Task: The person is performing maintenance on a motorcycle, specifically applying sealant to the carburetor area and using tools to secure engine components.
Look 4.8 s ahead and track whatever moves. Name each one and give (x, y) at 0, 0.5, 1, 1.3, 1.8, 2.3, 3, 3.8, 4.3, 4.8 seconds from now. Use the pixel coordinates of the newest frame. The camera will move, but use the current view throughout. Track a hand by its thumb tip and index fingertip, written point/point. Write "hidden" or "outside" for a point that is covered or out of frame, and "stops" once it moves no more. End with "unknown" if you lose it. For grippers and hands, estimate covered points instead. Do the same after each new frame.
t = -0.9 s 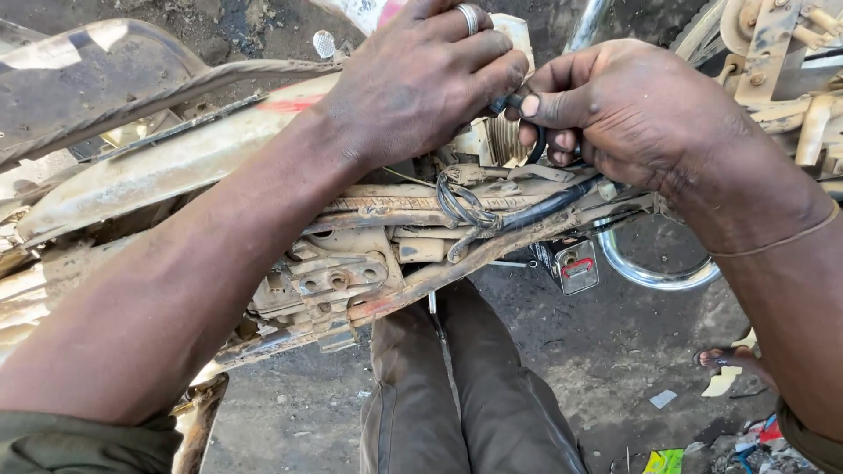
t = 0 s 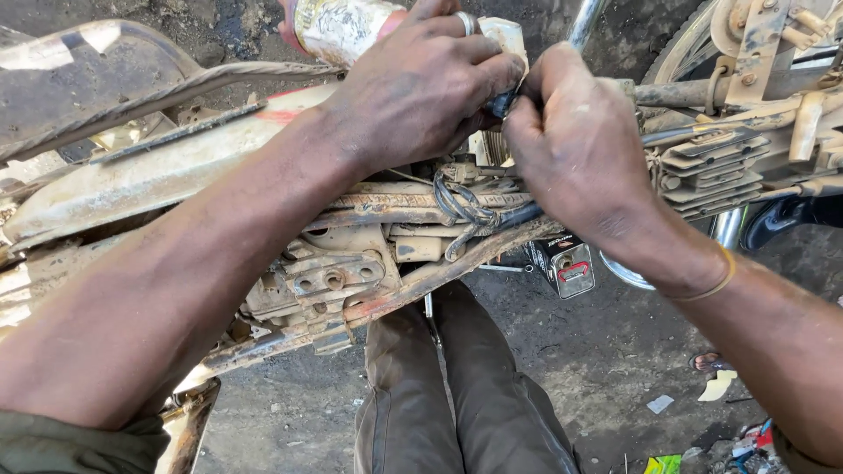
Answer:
white plastic bottle with red label and black cap: (385, 39) (376, 49) (384, 22) (391, 14) (396, 29) (381, 50) (378, 35) (510, 32) (510, 240) (510, 349)
thin black rubber fuel hose: (535, 146) (535, 148) (520, 151) (512, 145) hidden hidden (541, 136) (552, 138) (440, 52) hidden
long screwdriver with green handle: hidden hidden hidden hidden hidden hidden hidden hidden (485, 257) (455, 260)
left hand: (490, 107)/(489, 86) (478, 90)/(499, 72) (494, 74)/(512, 55) (504, 65)/(515, 49) (491, 121)/(501, 91) (487, 104)/(498, 89) (492, 88)/(499, 74) (554, 66)/(533, 39) unknown
right hand: (531, 97)/(534, 107) (515, 102)/(547, 95) (513, 96)/(537, 101) (507, 99)/(522, 112) (527, 114)/(550, 138) (536, 96)/(562, 136) (525, 102)/(522, 113) (647, 115)/(621, 105) (531, 303)/(528, 301) (447, 271)/(457, 270)

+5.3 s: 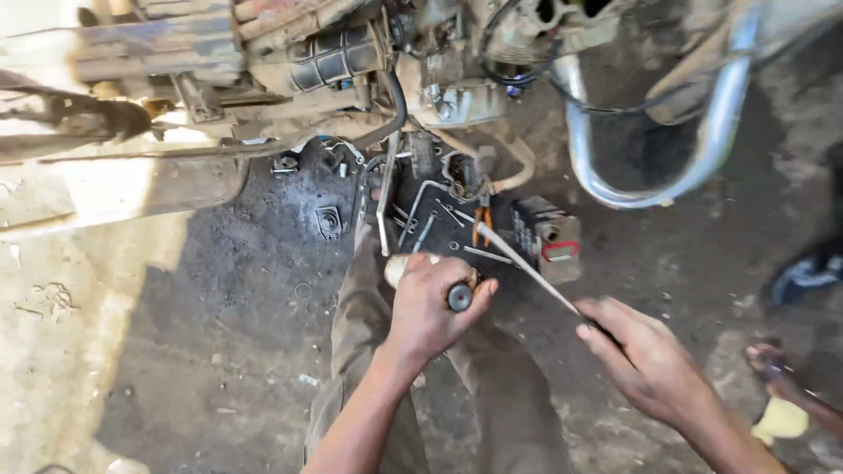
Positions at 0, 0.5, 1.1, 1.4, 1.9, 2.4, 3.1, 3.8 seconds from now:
white plastic bottle with red label and black cap: (415, 274) (434, 374) (411, 408) (399, 426) (402, 367) (415, 285) (378, 366) outside
long screwdriver with green handle: (560, 298) outside (751, 423) outside outside outside (763, 472) (684, 415)
left hand: (492, 290)/(472, 299) (582, 403)/(538, 404) outside (570, 472)/(546, 436) (528, 401)/(524, 419) (506, 339)/(478, 358) (504, 418)/(478, 412) outside
right hand: (578, 334)/(562, 312) outside/(739, 465) outside outside outside (520, 460)/outside outside/(658, 460) outside

